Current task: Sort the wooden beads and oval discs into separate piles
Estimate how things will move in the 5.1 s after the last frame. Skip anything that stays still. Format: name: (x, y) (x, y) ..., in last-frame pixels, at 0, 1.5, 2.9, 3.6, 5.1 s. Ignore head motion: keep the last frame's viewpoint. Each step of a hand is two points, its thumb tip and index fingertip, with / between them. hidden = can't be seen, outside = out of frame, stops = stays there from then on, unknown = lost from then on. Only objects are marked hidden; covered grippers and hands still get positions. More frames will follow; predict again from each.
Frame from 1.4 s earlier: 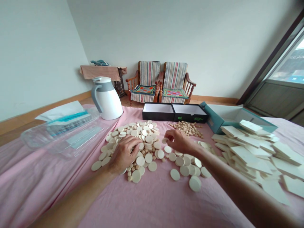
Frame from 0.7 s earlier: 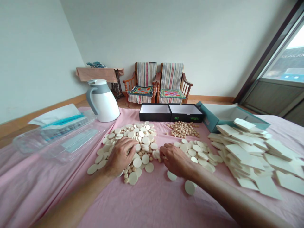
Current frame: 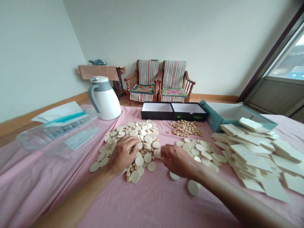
pale wooden disc: (158, 154) (158, 154) (160, 156) (179, 145) hidden
right hand: (166, 157)/(164, 159) (182, 149)/(176, 148) (158, 161)/(157, 154) (176, 149)/(172, 146) (181, 140)/(177, 141)

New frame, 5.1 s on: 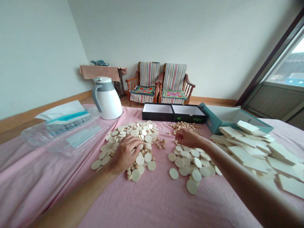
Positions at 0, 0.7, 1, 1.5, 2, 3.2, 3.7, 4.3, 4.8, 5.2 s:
small bunch of wooden beads: (163, 144) (163, 144) (164, 141) (181, 126) hidden hidden hidden hidden hidden hidden
small bunch of wooden beads: (159, 145) (159, 145) (159, 145) (159, 145) (158, 144) (157, 143) (159, 142) (186, 130) hidden hidden
left hand: (140, 145)/(145, 145) (140, 145)/(145, 144) (140, 145)/(145, 144) (140, 144)/(145, 144) (140, 145)/(145, 144) (140, 145)/(144, 144) (140, 145)/(145, 145) (140, 145)/(144, 144) (143, 147)/(147, 145) (151, 148)/(155, 145)
right hand: (181, 141)/(177, 141) (185, 128)/(181, 127) (166, 141)/(163, 139) (182, 127)/(180, 128) (158, 149)/(159, 142) (157, 146)/(158, 140) (161, 143)/(159, 144) (186, 131)/(184, 134) (183, 160)/(181, 156) (195, 148)/(191, 147)

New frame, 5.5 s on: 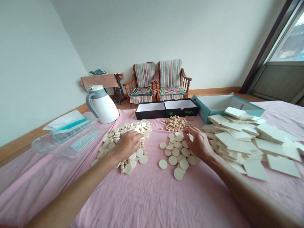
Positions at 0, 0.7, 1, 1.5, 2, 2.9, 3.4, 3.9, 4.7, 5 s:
pale wooden disc: hidden hidden hidden hidden hidden hidden hidden (145, 141) (159, 144) (159, 144)
left hand: (141, 141)/(146, 138) (160, 139)/(163, 139) (141, 133)/(144, 132) (142, 137)/(145, 133) (151, 138)/(153, 129) (147, 133)/(148, 132) (151, 135)/(150, 133) (144, 143)/(147, 139) (142, 138)/(143, 137) (142, 139)/(143, 140)
right hand: (186, 134)/(183, 134) (183, 136)/(182, 138) (172, 152)/(167, 147) (182, 137)/(182, 133) (188, 135)/(186, 134) stops

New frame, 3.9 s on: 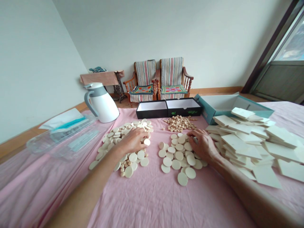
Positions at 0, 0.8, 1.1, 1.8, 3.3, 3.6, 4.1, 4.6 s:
pale wooden disc: (147, 142) (161, 145) (161, 145) hidden hidden hidden hidden hidden
pale wooden disc: hidden hidden hidden hidden (153, 140) (156, 151) stops
left hand: (145, 144)/(149, 140) (144, 139)/(145, 137) (144, 140)/(145, 140) (154, 136)/(156, 133) (153, 141)/(154, 137) (146, 138)/(149, 138) (145, 140)/(149, 142) (145, 139)/(148, 141)

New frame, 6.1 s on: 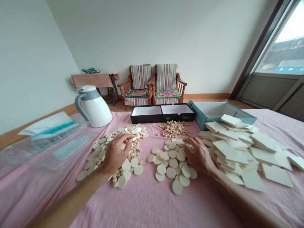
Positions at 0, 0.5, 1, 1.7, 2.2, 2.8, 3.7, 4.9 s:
small wooden bead: hidden hidden hidden (142, 137) (161, 127) hidden hidden hidden
left hand: (131, 141)/(135, 138) (119, 149)/(125, 147) stops
right hand: (186, 146)/(184, 143) (152, 142)/(150, 138) (145, 130)/(144, 131) (144, 139)/(142, 138) (163, 127)/(160, 127) (142, 139)/(139, 137) (140, 139)/(140, 139) (148, 147)/(144, 146)

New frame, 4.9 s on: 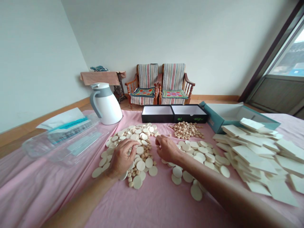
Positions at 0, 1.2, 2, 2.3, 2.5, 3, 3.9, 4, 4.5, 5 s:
small wooden bead: hidden (152, 144) (177, 122) hidden hidden hidden hidden hidden hidden hidden
small wooden bead: hidden hidden hidden hidden hidden hidden hidden hidden (156, 134) (167, 125)
left hand: (135, 146)/(140, 145) (150, 146)/(153, 149) (176, 125)/(178, 122) (157, 137)/(161, 138) (149, 143)/(153, 145) (165, 137)/(167, 139) (150, 141)/(154, 142) (150, 141)/(155, 140) (153, 138)/(154, 139) (166, 128)/(169, 126)
right hand: (162, 147)/(157, 145) (200, 147)/(197, 145) (203, 145)/(198, 143) (201, 147)/(197, 143) (201, 147)/(197, 144) (202, 146)/(198, 144) (201, 148)/(196, 145) stops

